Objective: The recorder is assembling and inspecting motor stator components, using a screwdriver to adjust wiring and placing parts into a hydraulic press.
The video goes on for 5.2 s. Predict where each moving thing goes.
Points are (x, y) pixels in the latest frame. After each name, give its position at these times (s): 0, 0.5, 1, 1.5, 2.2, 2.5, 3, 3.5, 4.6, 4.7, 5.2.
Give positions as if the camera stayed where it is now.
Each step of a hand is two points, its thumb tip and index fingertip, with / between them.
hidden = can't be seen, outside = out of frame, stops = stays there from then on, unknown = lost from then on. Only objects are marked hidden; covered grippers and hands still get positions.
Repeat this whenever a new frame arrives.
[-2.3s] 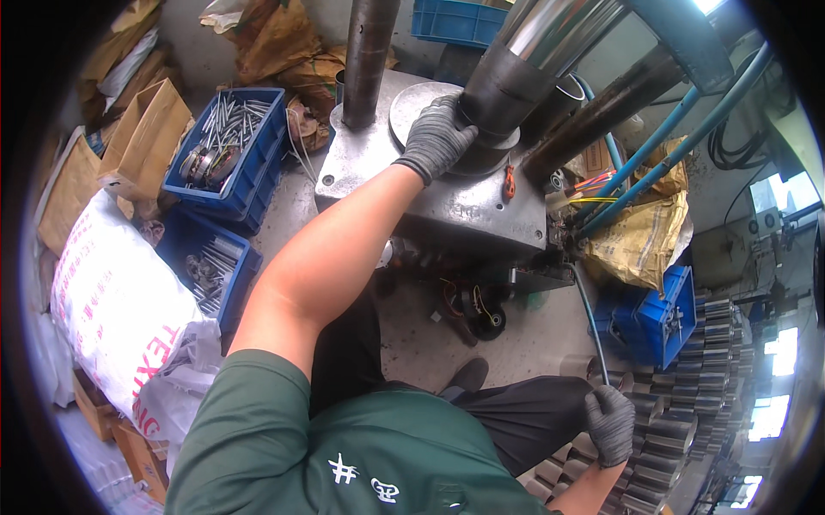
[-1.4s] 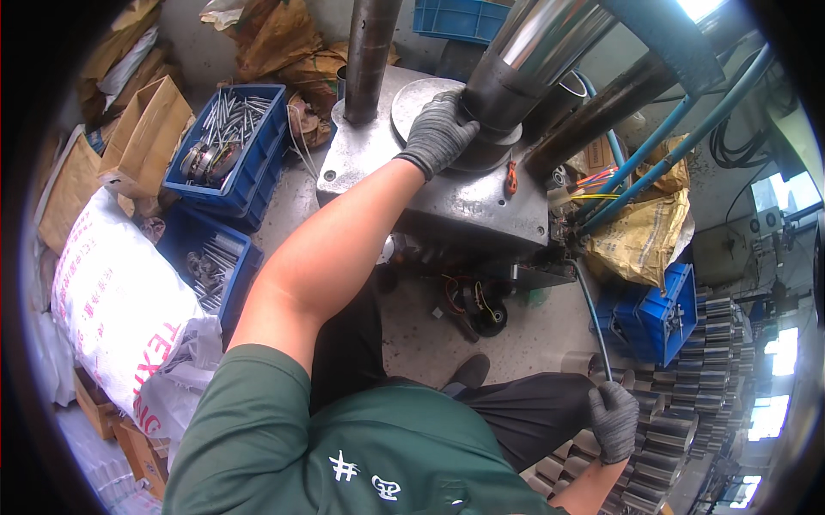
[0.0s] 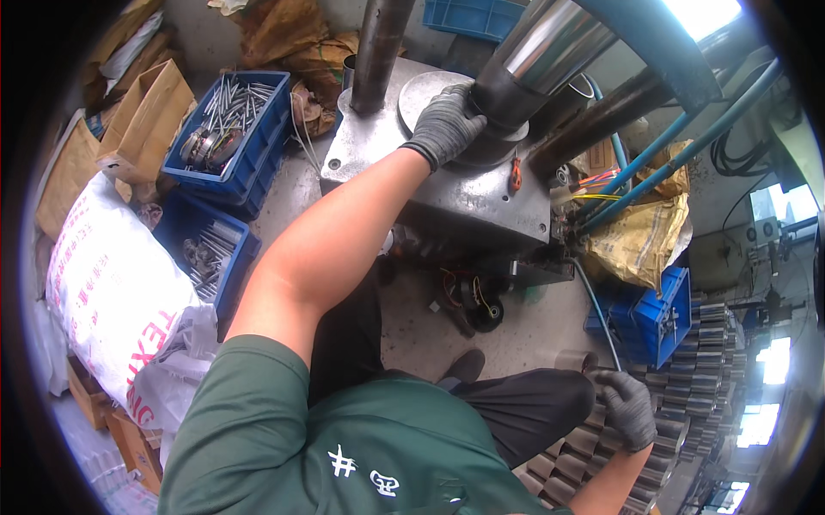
press lever with ball knob: (601, 317) (600, 318) (601, 315) (602, 315) (646, 264) (645, 262) (646, 263) (648, 267) (641, 269) (641, 278) (606, 302)
left hand: (481, 119)/(473, 86) (480, 117)/(473, 85) (480, 118)/(472, 85) (482, 120)/(474, 87) (434, 166)/(437, 154) (435, 176)/(438, 166) (445, 240)/(468, 225) (443, 204)/(449, 170) (506, 290)/(529, 279) (517, 268)/(536, 251) (511, 309)/(533, 305)
right hand: (608, 388)/(604, 377) (606, 389)/(601, 378) (609, 387)/(604, 376) (611, 386)/(607, 375) (722, 225)/(733, 214) (716, 222)/(725, 218) (714, 223)/(718, 221) (714, 224)/(718, 222) (713, 240)/(717, 238) (710, 261)/(716, 254) (657, 273)/(669, 240)

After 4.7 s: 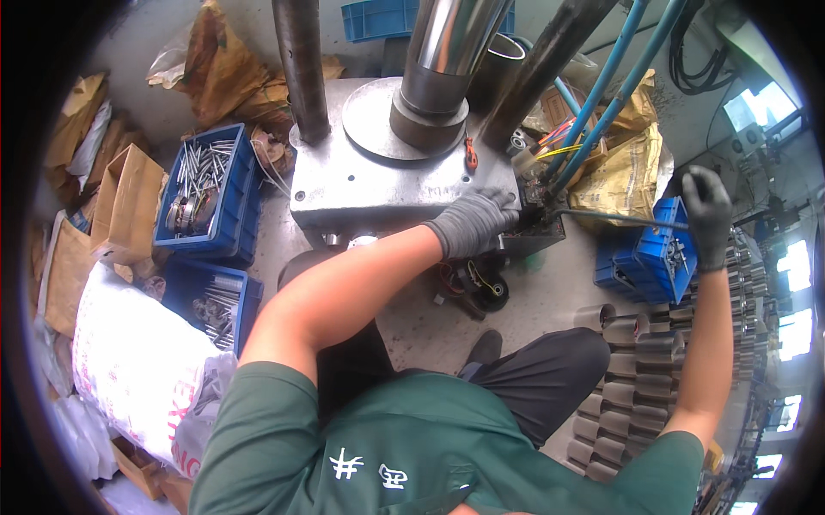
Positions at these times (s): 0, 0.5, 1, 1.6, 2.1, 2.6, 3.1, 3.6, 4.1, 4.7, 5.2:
shiny steel stator housing: (458, 33) (458, 33) (450, 26) (546, 88) (489, 271) (477, 244) (550, 306) (621, 405) (627, 481) (623, 471) hidden
dark metal press sleeve: (433, 90) (433, 90) (433, 90) (466, 87) (465, 185) (415, 153) (420, 172) (417, 163) (403, 157) (394, 152) (446, 187)
press lever with ball knob: (627, 218) (606, 256) stops
left hand: (499, 241)/(513, 220) (505, 282)/(525, 273) (509, 221)/(509, 212) (467, 134)/(477, 149) (396, 123)/(396, 108) (467, 125)/(459, 110) (487, 124)/(463, 113) (473, 111)/(452, 108) (458, 104)/(448, 100) (446, 105)/(442, 104) (482, 115)/(466, 115)
right hand: (690, 180)/(694, 172) (627, 207)/(626, 170) outside (504, 113)/(498, 108) (517, 302)/(500, 247) (499, 267)/(482, 243) (556, 294)/(550, 279) (644, 402)/(638, 390) (635, 473)/(636, 476) (639, 465)/(641, 468) (632, 419)/(638, 398)

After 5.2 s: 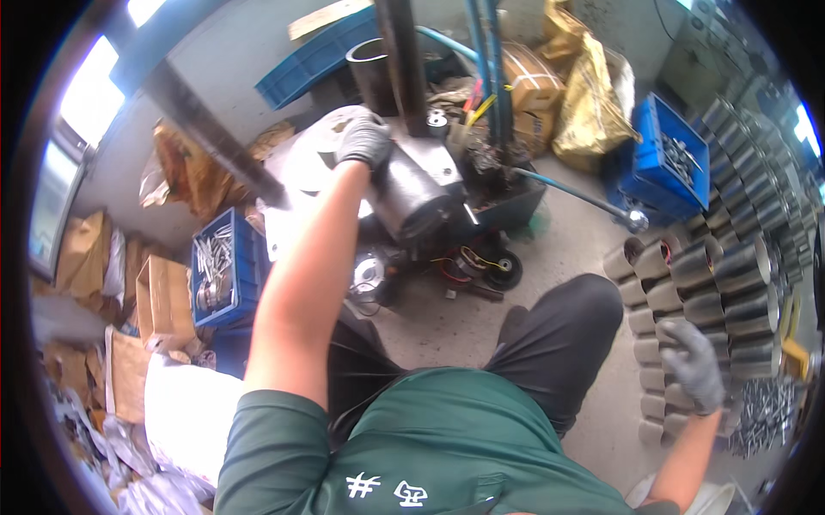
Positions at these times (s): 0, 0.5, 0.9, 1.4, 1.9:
dark metal press sleeve: (406, 193) (391, 194) (387, 186) (350, 99) (327, 92)
left hand: (385, 121)/(378, 127) (360, 134)/(344, 128) (358, 178)/(375, 186) (343, 123)/(376, 106) (313, 124)/(299, 107)
right hand: (665, 358)/(665, 331) (412, 178)/(394, 180) (410, 180)/(401, 179) (335, 111)/(338, 101) (321, 116)/(332, 105)

